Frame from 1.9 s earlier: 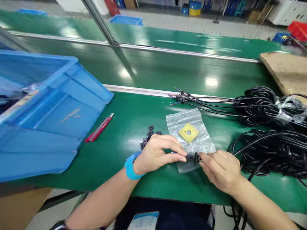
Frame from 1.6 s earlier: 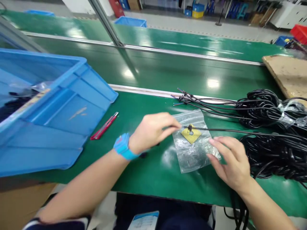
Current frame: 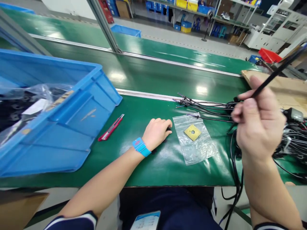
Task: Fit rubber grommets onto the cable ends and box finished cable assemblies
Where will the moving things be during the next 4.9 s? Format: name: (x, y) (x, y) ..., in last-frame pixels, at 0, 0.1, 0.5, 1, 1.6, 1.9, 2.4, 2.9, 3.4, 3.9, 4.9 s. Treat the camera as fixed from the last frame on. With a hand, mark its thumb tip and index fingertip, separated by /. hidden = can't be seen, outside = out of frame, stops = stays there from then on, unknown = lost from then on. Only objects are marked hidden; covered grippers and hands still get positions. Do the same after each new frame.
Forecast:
black cable: (261, 88) (241, 105) (203, 137) (203, 140) (209, 140) (207, 151) (202, 152) (192, 153) (191, 159) (193, 163) (183, 114)
black rubber grommet: hidden hidden hidden (173, 143) (178, 134) (177, 131) (176, 134) (182, 148) (182, 159) (185, 162) (164, 104)
left hand: (171, 132)/(170, 128) (172, 130)/(173, 126) (174, 133)/(175, 132) (174, 143)/(175, 147) (178, 139)/(179, 133) (174, 132)/(178, 129) (172, 133)/(177, 130) (184, 155)/(184, 143) (184, 168)/(186, 154) (189, 172)/(188, 160) (169, 107)/(167, 102)

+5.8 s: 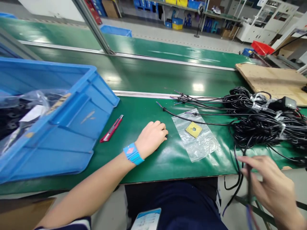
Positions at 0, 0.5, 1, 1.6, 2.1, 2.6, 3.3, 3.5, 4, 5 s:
black cable: (249, 179) (204, 135) (201, 138) (203, 135) (209, 149) (204, 154) (202, 163) (201, 164) (202, 162) (201, 165)
black rubber grommet: hidden hidden (172, 142) (178, 132) (184, 134) (183, 135) (195, 159) (194, 163) (194, 158) (195, 163)
left hand: (166, 138)/(165, 136) (174, 142)/(172, 144) (170, 145)/(171, 145) (178, 133)/(177, 130) (183, 135)/(177, 137) (184, 136)/(177, 138) (197, 165)/(191, 139) (198, 167)/(196, 143) (199, 168)/(200, 146) (202, 169)/(201, 156)
right hand: (243, 167)/(238, 160) (206, 138)/(204, 132) (207, 141)/(203, 136) (210, 141)/(205, 135) (214, 151)/(209, 147) (211, 155)/(206, 150) (204, 160)/(200, 154) (203, 161)/(198, 158) (202, 159)/(198, 157) (200, 162)/(197, 162)

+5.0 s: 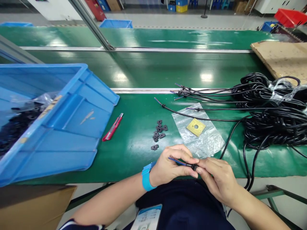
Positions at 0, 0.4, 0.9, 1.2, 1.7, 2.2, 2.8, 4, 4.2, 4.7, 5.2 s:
black cable: (202, 168) (200, 167) (188, 120) (186, 116) stops
black cable: hidden hidden hidden (254, 171) (252, 190) (202, 174) (212, 143) (198, 138) (209, 143) (202, 161) (197, 168)
black rubber grommet: (194, 167) (191, 165) (162, 117) (164, 105) stops
black rubber grommet: hidden hidden hidden hidden hidden (147, 151) (150, 148) (157, 150) (157, 146) (164, 152) (175, 164)
left hand: (199, 180)/(199, 163) (192, 176)/(191, 160) (168, 123)/(165, 116) (165, 98)/(156, 89) (174, 128)/(172, 122) (186, 183)/(195, 181) (153, 150)/(156, 143) (158, 154)/(161, 144) (158, 150)/(163, 141) (163, 155)/(171, 145) (177, 173)/(180, 156)
right hand: (198, 169)/(194, 169) (195, 168)/(191, 164) (207, 163)/(205, 147) (254, 172)/(252, 165) (248, 183)/(252, 183) (209, 173)/(209, 169) (210, 149)/(210, 144) (207, 145)/(202, 140) (212, 148)/(206, 140) (211, 170)/(203, 163) (211, 174)/(198, 174)

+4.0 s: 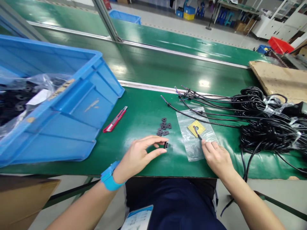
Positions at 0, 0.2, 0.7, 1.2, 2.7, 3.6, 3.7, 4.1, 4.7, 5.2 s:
black cable: (201, 139) (213, 144) (208, 159) (203, 165) (202, 178) (196, 176) (195, 175) (193, 123) (201, 123) (201, 123)
black cable: hidden hidden hidden hidden (255, 179) (255, 179) (255, 179) (255, 179) (244, 189) (212, 180)
black rubber grommet: (166, 145) (170, 141) (180, 145) (187, 157) (188, 175) (184, 173) (184, 172) (166, 103) (169, 105) (169, 105)
left hand: (166, 149)/(167, 141) (170, 144)/(171, 137) (179, 148)/(183, 141) (190, 166)/(189, 152) (192, 187)/(196, 172) (191, 198)/(195, 166) (190, 193)/(191, 168) (171, 110)/(168, 103) (175, 130)/(173, 123) (174, 129)/(177, 126)
right hand: (209, 146)/(204, 140) (215, 148)/(211, 140) (215, 167)/(213, 158) (215, 170)/(210, 167) (196, 180)/(191, 179) (192, 177)/(189, 173) (191, 175)/(189, 171) (203, 175)/(201, 170) (254, 201)/(240, 191) (211, 175)/(205, 166)

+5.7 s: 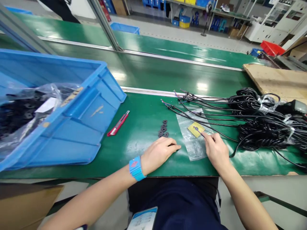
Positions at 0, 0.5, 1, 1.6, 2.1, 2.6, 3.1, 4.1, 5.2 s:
black cable: (202, 135) (202, 136) (201, 138) (208, 139) (216, 160) (208, 162) (208, 167) (210, 166) (201, 160)
black rubber grommet: (173, 146) (176, 148) (177, 146) (177, 142) (190, 147) (196, 159) (200, 166) (206, 166) (195, 161)
left hand: (176, 149)/(180, 148) (177, 150)/(181, 147) (178, 149)/(178, 145) (180, 145)/(178, 139) (195, 152)/(192, 144) (199, 166)/(200, 155) (206, 174)/(205, 164) (208, 171)/(210, 164) (186, 162)/(189, 159)
right hand: (207, 139)/(204, 133) (206, 140)/(203, 138) (205, 142)/(202, 140) (211, 142)/(208, 138) (223, 164)/(221, 161) (218, 166)/(215, 164) (214, 169)/(211, 167) (211, 169)/(206, 167) (201, 161)/(196, 154)

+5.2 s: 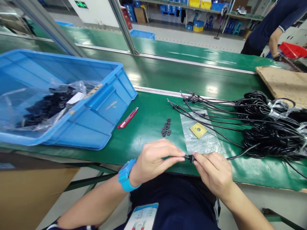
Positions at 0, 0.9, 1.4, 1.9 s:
black cable: (199, 160) (217, 139) (217, 139) hidden
black rubber grommet: (191, 158) (182, 109) hidden hidden
left hand: (181, 158)/(184, 155) (226, 144)/(232, 119) (239, 144)/(240, 117) (254, 139)/(245, 114)
right hand: (197, 159)/(192, 152) (241, 169)/(237, 162) (232, 171)/(234, 164) (306, 196)/(306, 181)

